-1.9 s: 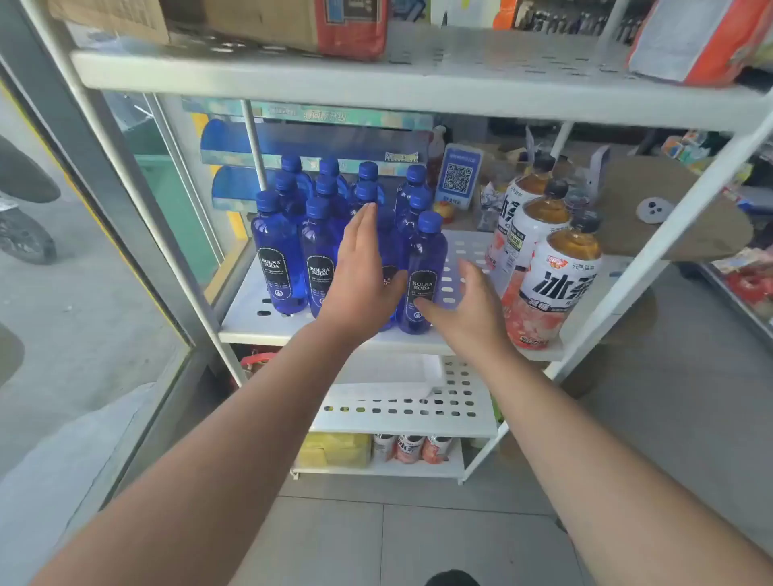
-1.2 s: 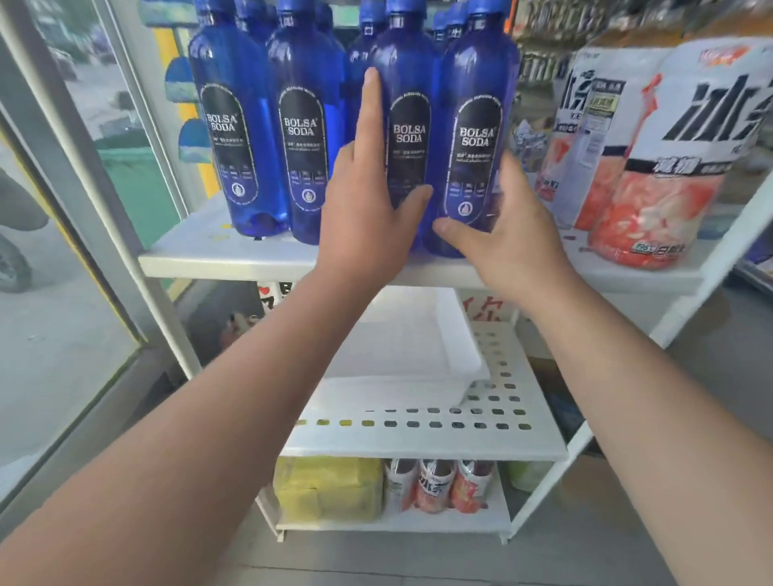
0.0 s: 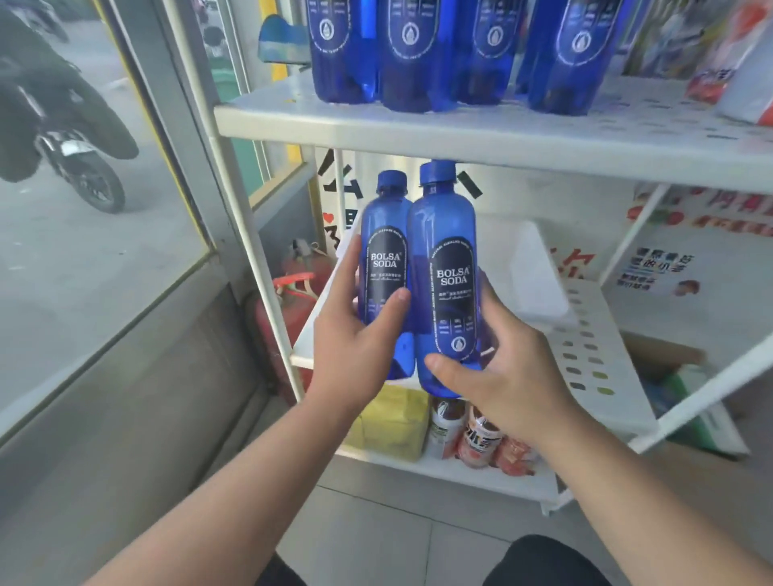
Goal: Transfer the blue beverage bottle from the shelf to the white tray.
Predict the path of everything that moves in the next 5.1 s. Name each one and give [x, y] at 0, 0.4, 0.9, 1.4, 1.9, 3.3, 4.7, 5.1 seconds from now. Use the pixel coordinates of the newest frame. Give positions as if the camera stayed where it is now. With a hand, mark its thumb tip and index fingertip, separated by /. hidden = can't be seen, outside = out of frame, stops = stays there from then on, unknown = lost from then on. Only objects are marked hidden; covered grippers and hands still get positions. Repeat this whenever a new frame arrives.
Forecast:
blue soda bottle: [386, 275] [394, 234] [392, 287] [388, 281] [382, 274] stops
blue soda bottle: [444, 278] [436, 231] [412, 270] [431, 270] stops
blue soda bottle: [343, 48] [343, 48] [343, 48] [343, 48] [343, 48] [297, 96] [466, 281] [476, 270]
blue soda bottle: [418, 53] [418, 53] [418, 53] [418, 53] [418, 53] [423, 93] [477, 276] [512, 286]
left hand: [403, 292]/[365, 231] [407, 230]/[394, 207] [394, 277]/[384, 273] [399, 257]/[410, 258] outside [355, 168]/[311, 156] [462, 273]/[437, 277] [463, 284]/[438, 281]
right hand: [428, 361]/[447, 270] [424, 254]/[426, 233] [402, 285]/[403, 287] [421, 265]/[408, 265] [478, 42]/outside [400, 239]/[438, 97] [464, 288]/[479, 283] [481, 279]/[485, 292]

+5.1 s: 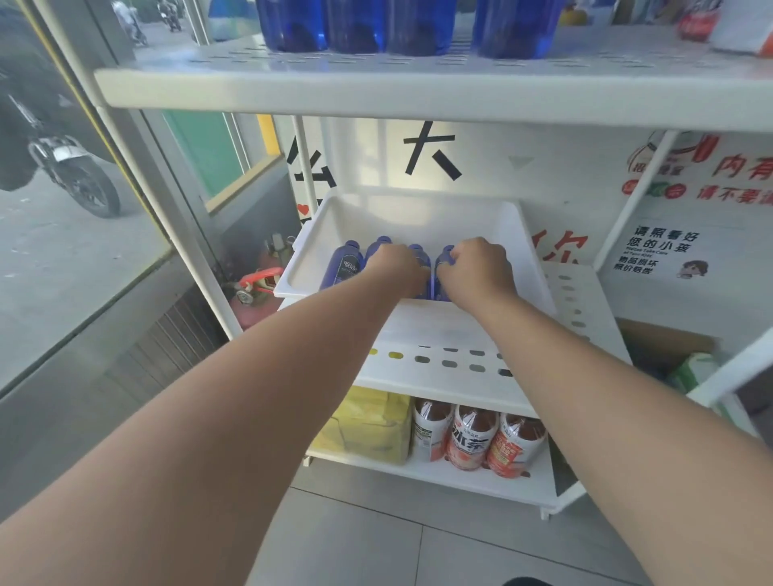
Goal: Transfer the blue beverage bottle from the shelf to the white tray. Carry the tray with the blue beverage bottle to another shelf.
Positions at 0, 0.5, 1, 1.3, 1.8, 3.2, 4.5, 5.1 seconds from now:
white plastic tray: [417, 268] [417, 268] [417, 268] [417, 268] [417, 268] [417, 268] [417, 268] [400, 296]
blue soda bottle: [420, 27] [420, 27] [420, 27] outside outside [342, 331] [321, 270] [321, 270]
blue soda bottle: [517, 29] [517, 29] [517, 29] outside outside [402, 318] [346, 280] [346, 280]
left hand: [434, 273]/[409, 271] [375, 230]/[391, 225] outside outside outside [350, 284]/[344, 267] [317, 225]/[306, 219] [268, 313]/[274, 310]
right hand: [452, 266]/[457, 281] [406, 253]/[400, 225] outside outside outside [383, 395]/[390, 327] [465, 242]/[480, 226] [542, 333]/[533, 313]

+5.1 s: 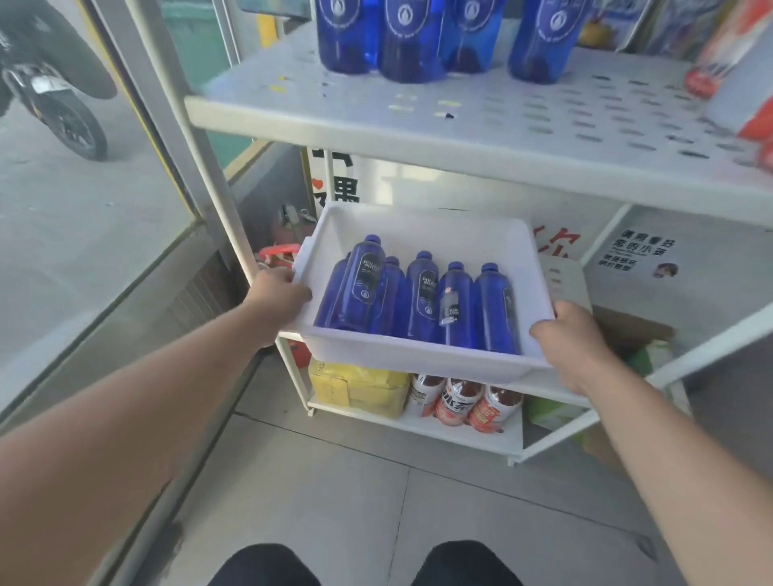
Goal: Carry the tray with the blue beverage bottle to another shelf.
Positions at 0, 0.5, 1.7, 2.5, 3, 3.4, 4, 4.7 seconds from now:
white plastic tray: [419, 290] hidden hidden hidden hidden outside outside outside
left hand: [301, 296]/[305, 293] [170, 377]/[192, 361] unknown
right hand: [535, 329]/[529, 310] outside/[753, 470] unknown

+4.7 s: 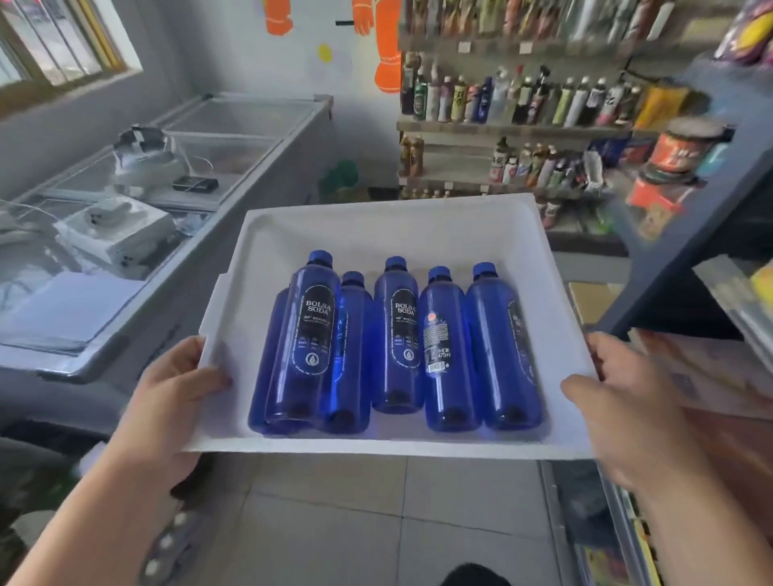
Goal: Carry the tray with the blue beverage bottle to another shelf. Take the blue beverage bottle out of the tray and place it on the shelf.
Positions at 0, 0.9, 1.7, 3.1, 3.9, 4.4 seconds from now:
white plastic tray: [393, 326] [383, 124] [394, 99] [415, 220] [427, 245] [426, 243]
blue soda bottle: [306, 342] [306, 342] [306, 342] [306, 342] [306, 342] [413, 244]
left hand: [236, 383]/[238, 366] [322, 142]/[322, 137] [350, 109]/[352, 107] [387, 226]/[388, 223] [404, 248]/[401, 250] [416, 244]/[411, 242]
right hand: [564, 381]/[551, 368] [449, 151]/[446, 141] [437, 124]/[436, 113] [439, 233]/[439, 231] [450, 257]/[450, 255] [428, 246]/[433, 241]

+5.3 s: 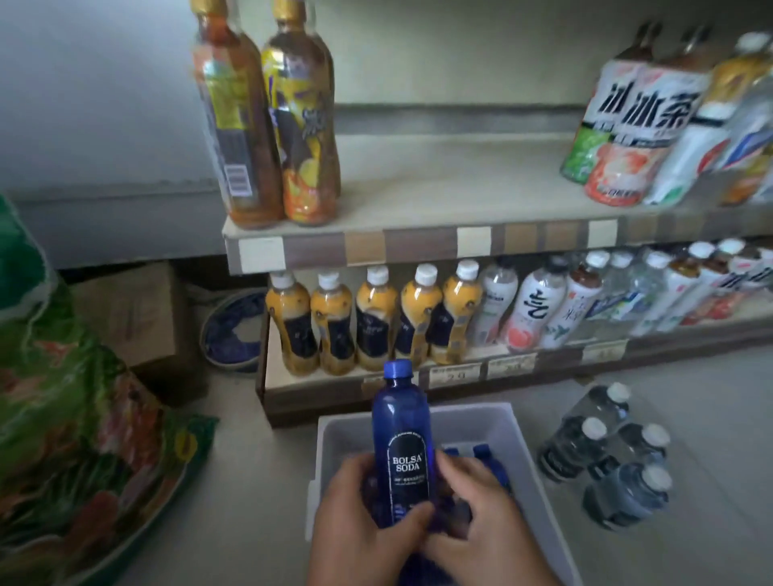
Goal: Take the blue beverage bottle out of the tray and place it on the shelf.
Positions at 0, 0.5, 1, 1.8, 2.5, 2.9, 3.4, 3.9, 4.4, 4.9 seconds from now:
blue soda bottle: [403, 459] [425, 157] [385, 107] hidden hidden hidden hidden [386, 97] stops
blue soda bottle: [399, 524] [399, 524] [399, 524] [399, 524] [392, 523] [381, 507] [383, 437] [383, 300] [402, 73] [387, 106]
left hand: [436, 528]/[398, 470] [448, 146]/[413, 128] [394, 120]/[378, 105] [369, 356]/[375, 339] [369, 520]/[346, 517] [389, 504]/[387, 505] [378, 448]/[374, 419] [398, 341]/[384, 282] [417, 80]/[390, 28] [375, 143]/[369, 115]
right hand: [406, 539]/[411, 436] [420, 187]/[426, 107] [398, 131]/[394, 125] [380, 358]/[385, 329] [385, 514]/[373, 525] [396, 489]/[388, 494] [389, 504]/[380, 419] [379, 393]/[419, 261] [384, 103]/[410, 62] [420, 120]/[391, 148]

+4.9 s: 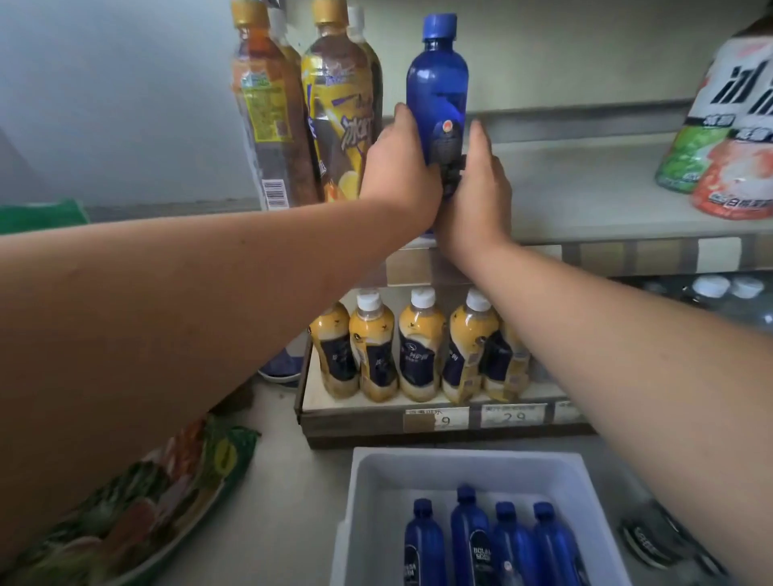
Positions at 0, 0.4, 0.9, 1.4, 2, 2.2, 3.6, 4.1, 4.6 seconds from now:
blue soda bottle: [423, 546] [423, 546] outside outside [433, 507] [499, 287] [494, 100] hidden hidden
blue soda bottle: [471, 538] [471, 538] [471, 538] [471, 538] [471, 538] [471, 538] [471, 538] [471, 538] outside
blue soda bottle: [436, 121] [434, 147] [434, 147] [434, 147] [434, 147] [434, 147] [434, 147] hidden hidden
left hand: [420, 161]/[415, 132] [416, 309]/[423, 250] outside outside [477, 570]/[457, 476] [521, 375]/[523, 313] [534, 182]/[541, 199] [464, 507]/[464, 485] outside/[425, 582]
right hand: [472, 134]/[439, 166] [482, 268]/[456, 258] outside outside outside/[458, 503] [486, 448]/[493, 333] unknown

